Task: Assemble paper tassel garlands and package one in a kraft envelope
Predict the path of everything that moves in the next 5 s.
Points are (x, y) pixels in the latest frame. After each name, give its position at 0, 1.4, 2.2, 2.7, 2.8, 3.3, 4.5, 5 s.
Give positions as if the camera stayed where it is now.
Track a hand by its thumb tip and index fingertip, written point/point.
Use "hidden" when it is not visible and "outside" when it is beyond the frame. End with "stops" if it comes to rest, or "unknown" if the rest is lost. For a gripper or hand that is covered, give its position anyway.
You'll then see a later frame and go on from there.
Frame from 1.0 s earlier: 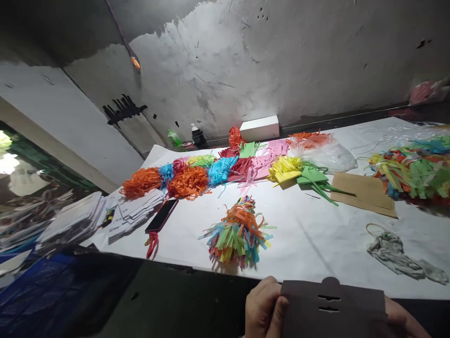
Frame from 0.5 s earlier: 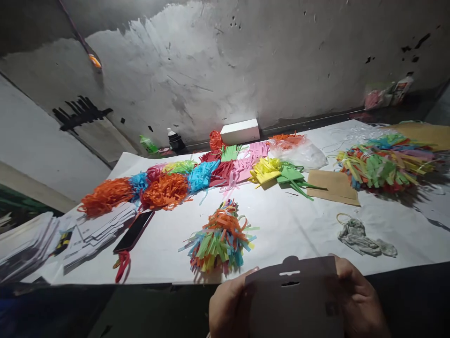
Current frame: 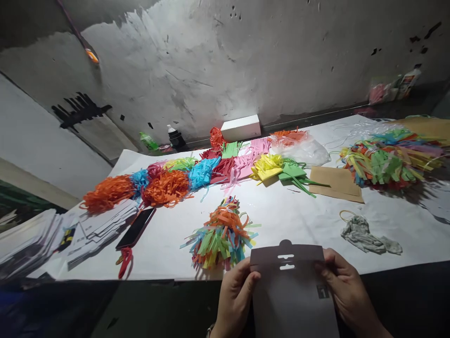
white printed packaging box: (292, 296) (295, 302) (297, 298) (296, 295) (296, 295) (300, 299) (305, 318) (305, 319)
left hand: (257, 269)/(263, 258) (261, 269)/(263, 264) (262, 268)/(273, 262) (260, 270)/(273, 263) (261, 269)/(273, 261) (262, 270)/(273, 273) (274, 286)/(285, 280) (280, 284)/(287, 271)
right hand: (315, 262)/(320, 273) (318, 267)/(311, 248) (320, 263)/(310, 259) (324, 268)/(309, 268) (323, 267)/(313, 271) (326, 273)/(317, 267) (307, 287)/(291, 271) (310, 283)/(290, 270)

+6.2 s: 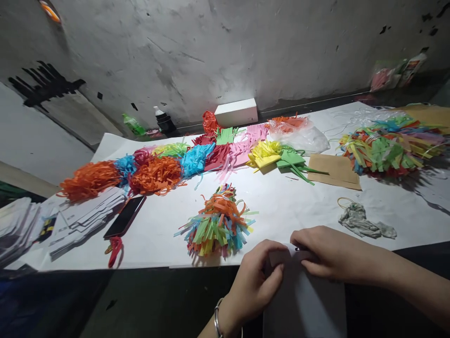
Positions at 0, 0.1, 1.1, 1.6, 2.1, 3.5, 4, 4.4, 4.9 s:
white printed packaging box: (304, 302) (305, 302) (306, 300) (306, 297) (308, 297) hidden hidden hidden (286, 273)
brown kraft envelope: (334, 172) (334, 172) (334, 172) (334, 172) (334, 172) (334, 172) (328, 161) (346, 205) (313, 253)
left hand: (279, 268)/(288, 253) (280, 268)/(288, 252) (277, 269)/(291, 254) (277, 255)/(279, 241) (271, 254)/(280, 256) unknown
right hand: (307, 262)/(302, 259) (308, 261)/(301, 258) (309, 264)/(304, 258) (309, 269)/(330, 277) (335, 273)/(325, 289) (337, 197)/(322, 198) (333, 142)/(332, 142) (364, 168)/(346, 163) (353, 237)/(335, 211)

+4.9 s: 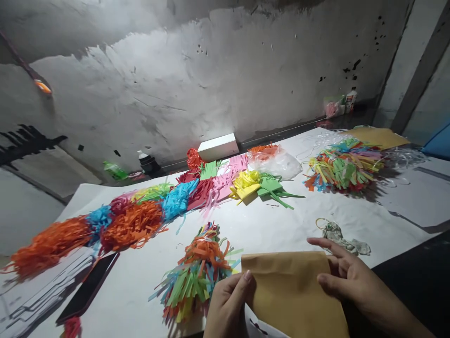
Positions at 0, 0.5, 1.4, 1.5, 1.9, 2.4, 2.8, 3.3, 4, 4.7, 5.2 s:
white printed packaging box: (262, 329) (257, 319) (266, 323) (267, 321) (264, 323) (281, 326) (303, 321) (301, 322) (300, 324) (291, 308) (280, 292)
brown kraft envelope: (294, 293) (299, 289) (298, 286) (296, 287) (300, 289) (300, 295) (299, 286) (301, 294) (302, 296) (286, 266) (277, 243)
left hand: (254, 272)/(255, 302) (261, 270)/(260, 300) (256, 266)/(255, 290) (256, 266)/(255, 289) (255, 266)/(256, 291) (271, 281)/(271, 256) (274, 269)/(279, 285) (275, 273)/(281, 285) (276, 274)/(282, 287) (266, 254)/(271, 269) (260, 250)/(259, 245)
right hand: (318, 269)/(307, 240) (325, 263)/(321, 247) (320, 281)/(313, 249) (315, 291)/(307, 252) (318, 284)/(310, 259) (309, 280)/(302, 265) (301, 274)/(296, 262) (291, 270)/(293, 283) (295, 270)/(290, 274) (304, 277)/(308, 237) (299, 245)/(302, 223)

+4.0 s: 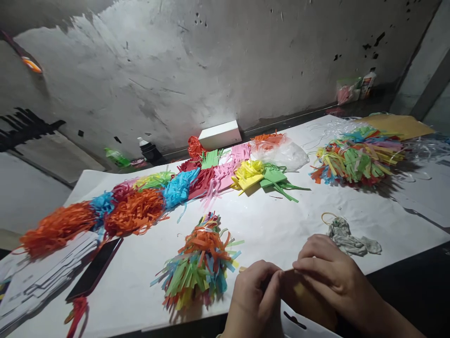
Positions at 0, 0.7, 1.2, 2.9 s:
white printed packaging box: (304, 327) (293, 308) (281, 289) (281, 303)
brown kraft envelope: (306, 296) (289, 263) (280, 238) (282, 249)
left hand: (278, 273)/(285, 286) (268, 250)/(272, 265) (261, 245)/(261, 238) (259, 256)/(261, 252)
right hand: (301, 270)/(295, 274) (309, 277)/(316, 235) (304, 242)/(309, 219) (287, 261)/(285, 237)

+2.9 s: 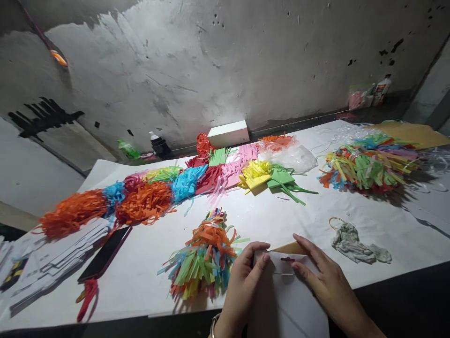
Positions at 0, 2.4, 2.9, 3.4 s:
white printed packaging box: (288, 300) outside outside (194, 271)
brown kraft envelope: (290, 249) (296, 206) stops
multicolored paper tassel bundle: (202, 257) (202, 257) (205, 260) (274, 248)
right hand: (296, 260)/(293, 238) outside (178, 260)/(197, 234) (279, 252)/(277, 222)

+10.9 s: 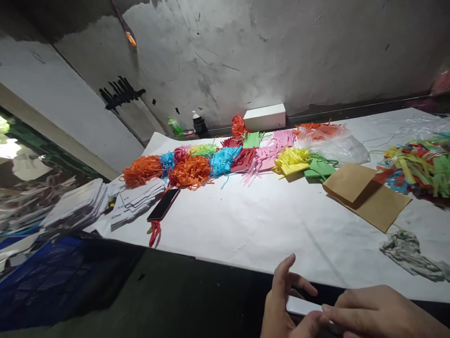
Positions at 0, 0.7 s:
white printed packaging box: (307, 311) (319, 300)
left hand: (327, 323)/(292, 259) (356, 309)/(361, 317)
right hand: (351, 326)/(347, 322) (377, 337)/(354, 317)

